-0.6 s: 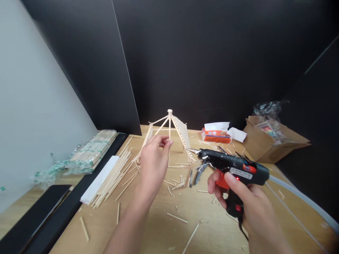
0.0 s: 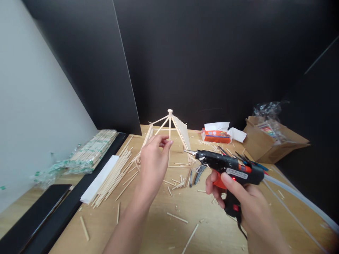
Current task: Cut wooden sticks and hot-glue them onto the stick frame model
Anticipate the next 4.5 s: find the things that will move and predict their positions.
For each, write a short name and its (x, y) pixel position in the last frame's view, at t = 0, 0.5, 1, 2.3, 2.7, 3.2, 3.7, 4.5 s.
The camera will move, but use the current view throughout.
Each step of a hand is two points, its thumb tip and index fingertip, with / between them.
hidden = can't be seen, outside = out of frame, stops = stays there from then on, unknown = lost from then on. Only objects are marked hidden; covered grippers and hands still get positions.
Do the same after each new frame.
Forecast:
black and orange hot glue gun: (230, 170) (232, 170) (232, 170) (301, 165) (325, 160) (225, 153) (217, 154) (239, 157)
wooden stick frame model with roof: (171, 141) (170, 141) (170, 141) (168, 144) (168, 144) (170, 146) stops
left hand: (171, 142)/(171, 139) (170, 142)/(170, 138) (171, 142)/(171, 137) (164, 148)/(160, 141) (185, 159)/(176, 147) (199, 169)/(186, 163) (188, 167)/(183, 154) (159, 157)/(163, 154)
right hand: (220, 173)/(212, 182) (220, 173)/(213, 182) (220, 174)/(213, 183) (280, 166)/(267, 173) (298, 157)/(283, 164) (208, 151)/(203, 148) (203, 156)/(200, 154) (223, 160)/(218, 156)

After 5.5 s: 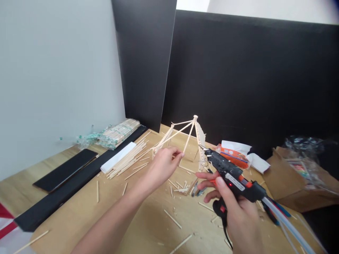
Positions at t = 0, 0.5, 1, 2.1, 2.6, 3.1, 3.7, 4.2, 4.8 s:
black and orange hot glue gun: (233, 178) (243, 182) (258, 224) hidden (269, 251) stops
left hand: (184, 154)/(184, 157) (183, 153)/(184, 150) (136, 137)/(141, 134) (160, 172)/(155, 172) (160, 173)/(154, 172) (161, 172)/(154, 172) (161, 173)/(156, 173) (161, 172)/(155, 172) (160, 171)/(152, 170)
right hand: (216, 178)/(206, 178) (226, 180)/(216, 176) (244, 220)/(246, 223) unknown

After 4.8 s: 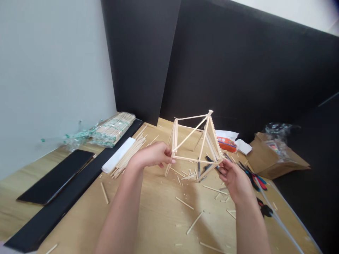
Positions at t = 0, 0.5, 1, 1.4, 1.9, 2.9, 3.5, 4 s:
left hand: (177, 163)/(168, 163) (176, 163)/(169, 164) (178, 162)/(169, 164) (178, 162)/(170, 164) (178, 161)/(169, 162) (179, 162)/(171, 164) (178, 158)/(172, 162) (173, 138)/(168, 137)
right hand: (225, 160)/(223, 163) (226, 160)/(225, 164) (227, 161)/(225, 164) (227, 167)/(223, 162) (227, 166)/(223, 162) (219, 163)/(216, 160) (219, 163)/(216, 161) (205, 168)/(202, 156)

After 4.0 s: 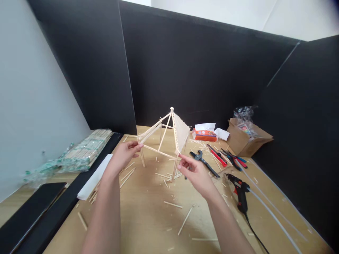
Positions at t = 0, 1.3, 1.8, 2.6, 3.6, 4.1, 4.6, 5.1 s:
wooden stick frame model with roof: (166, 140) (174, 136) stops
left hand: (145, 145)/(142, 145) (151, 142)/(149, 143) (175, 152)/(169, 139) (171, 154)/(168, 141) (171, 180)/(172, 182) (173, 181)/(171, 181) stops
right hand: (178, 166)/(176, 155) (170, 171)/(173, 149) (178, 165)/(180, 146) (182, 162)/(187, 145) (180, 164)/(186, 145) stops

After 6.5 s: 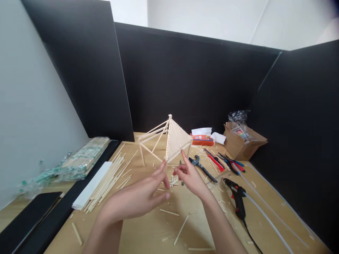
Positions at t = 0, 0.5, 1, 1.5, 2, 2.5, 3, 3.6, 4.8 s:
wooden stick frame model with roof: (167, 143) (163, 149) (161, 150) (162, 149) (163, 149) (163, 148) (160, 149) stops
left hand: (170, 194)/(168, 193) (179, 208)/(179, 200) (173, 208)/(174, 196) (167, 202)/(167, 189) (179, 205)/(178, 194) (177, 204)/(177, 194) (167, 178)/(164, 174) (171, 170)/(169, 170) (171, 168)/(168, 171)
right hand: (176, 169)/(182, 151) (179, 168)/(183, 150) (178, 168)/(183, 150) (179, 168)/(183, 150) (181, 166)/(183, 150) (180, 168)/(179, 155) (173, 175)/(168, 164) (180, 156)/(176, 155) (181, 145)/(181, 144)

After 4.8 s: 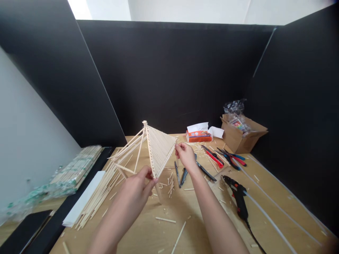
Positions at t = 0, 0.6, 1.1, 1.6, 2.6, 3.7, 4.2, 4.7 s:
left hand: (157, 177)/(155, 180) (156, 178)/(153, 181) (156, 178)/(154, 180) (144, 184)/(148, 175) (81, 175)/(85, 173) (114, 162)/(115, 164) stops
right hand: (173, 146)/(174, 144) (175, 158)/(174, 159) (173, 156)/(172, 162) (207, 158)/(207, 160) (195, 161)/(199, 162) (195, 162)/(198, 165) stops

